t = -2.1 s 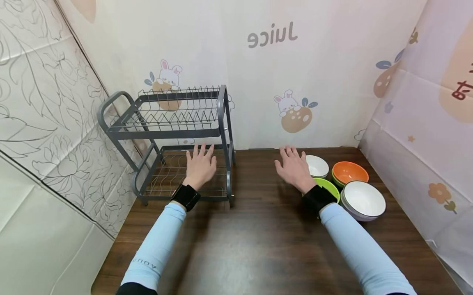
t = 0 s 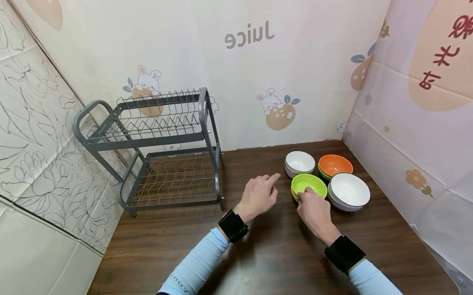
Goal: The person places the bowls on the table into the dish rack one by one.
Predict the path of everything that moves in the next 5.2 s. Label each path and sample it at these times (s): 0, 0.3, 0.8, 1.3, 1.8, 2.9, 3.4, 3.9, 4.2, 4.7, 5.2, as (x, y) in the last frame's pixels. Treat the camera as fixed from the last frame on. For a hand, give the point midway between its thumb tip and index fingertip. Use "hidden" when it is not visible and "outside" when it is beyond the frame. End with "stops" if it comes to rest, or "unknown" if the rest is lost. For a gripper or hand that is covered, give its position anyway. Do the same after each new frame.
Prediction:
lime green bowl: (309, 186) (308, 183) (292, 169) (276, 165) (261, 166) (232, 176) (212, 186) (189, 187) (179, 184) (167, 178) (159, 171)
left hand: (285, 182) (285, 180) (282, 175) (271, 169) (261, 172) (236, 185) (216, 197) (195, 198) (185, 193) (176, 186) (169, 177)
right hand: (307, 201) (307, 196) (292, 183) (279, 181) (269, 183) (248, 186) (237, 182) (225, 184) stops

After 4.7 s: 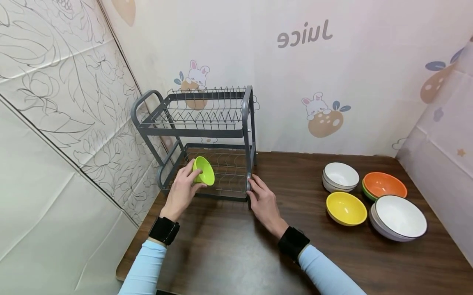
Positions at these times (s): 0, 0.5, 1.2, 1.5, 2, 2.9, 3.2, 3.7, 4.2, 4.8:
lime green bowl: (203, 170) (196, 163) (189, 155) stops
left hand: (210, 180) (204, 170) (196, 162) (195, 161) (193, 159) (193, 158) (192, 158) (192, 156) (214, 171) (257, 199)
right hand: (255, 186) (254, 186) (255, 188) (255, 189) (254, 190) (254, 191) (254, 191) (254, 191) (256, 193) (278, 199)

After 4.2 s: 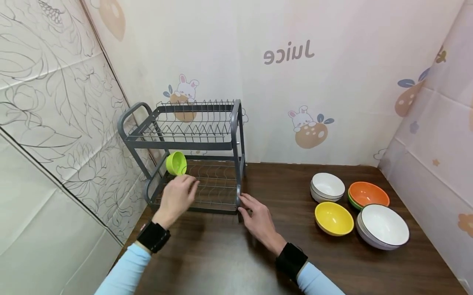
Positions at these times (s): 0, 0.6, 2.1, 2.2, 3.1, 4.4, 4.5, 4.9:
white bowl with dark rim: (384, 225) (384, 225) (384, 225) (384, 225) (385, 224) (367, 202) (362, 200) (341, 191)
left hand: (203, 182) (247, 209) (293, 216) (294, 216) (325, 215) (321, 201) (320, 199) (316, 191)
right hand: (246, 203) (268, 209) (395, 246) (395, 247) (392, 245) (374, 222) (369, 220) (348, 208)

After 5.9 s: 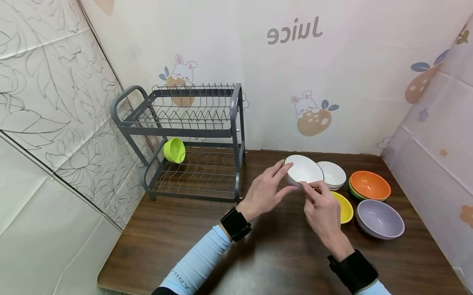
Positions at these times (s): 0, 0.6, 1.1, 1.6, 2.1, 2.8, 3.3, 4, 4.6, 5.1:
white bowl with dark rim: (304, 170) (291, 172) (281, 171) (266, 170) (240, 176) (209, 175) (193, 161) (184, 152) (190, 151) (193, 152)
left hand: (303, 177) (291, 180) (282, 182) (268, 183) (243, 191) (213, 189) (199, 172) (192, 158) (197, 157) (196, 156)
right hand: (312, 188) (298, 190) (290, 190) (283, 190) (269, 182) (245, 181) (242, 183) stops

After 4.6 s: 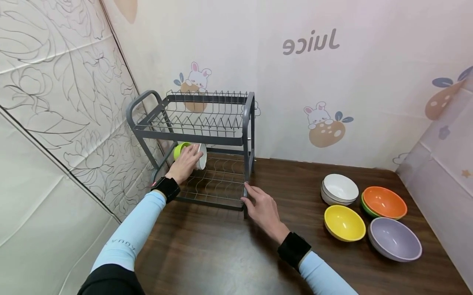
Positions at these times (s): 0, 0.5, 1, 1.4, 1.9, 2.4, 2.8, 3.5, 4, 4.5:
left hand: (206, 162) (205, 161) (206, 160) (216, 161) (247, 192) (274, 202) (291, 208) (315, 211) (320, 211) (322, 209)
right hand: (250, 192) (250, 192) (251, 192) (253, 194) (271, 203) (291, 206) (334, 221) (395, 253) stops

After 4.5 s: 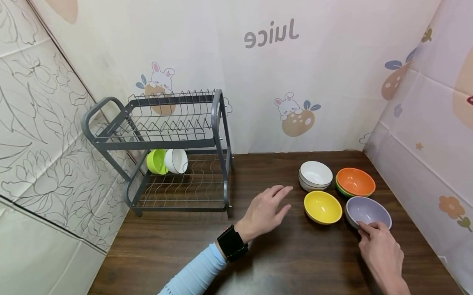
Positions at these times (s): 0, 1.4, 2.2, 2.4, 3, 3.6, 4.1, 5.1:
lavender bowl: (368, 214) (363, 205) (308, 187) (297, 186) (282, 184) (272, 183) (259, 185) (213, 187)
left hand: (300, 198) (303, 192) (291, 188) (287, 187) (279, 186) (272, 189) (262, 194) (220, 200)
right hand: (371, 229) (365, 220) (314, 206) (304, 204) (289, 202) (280, 204) (269, 205) (246, 189)

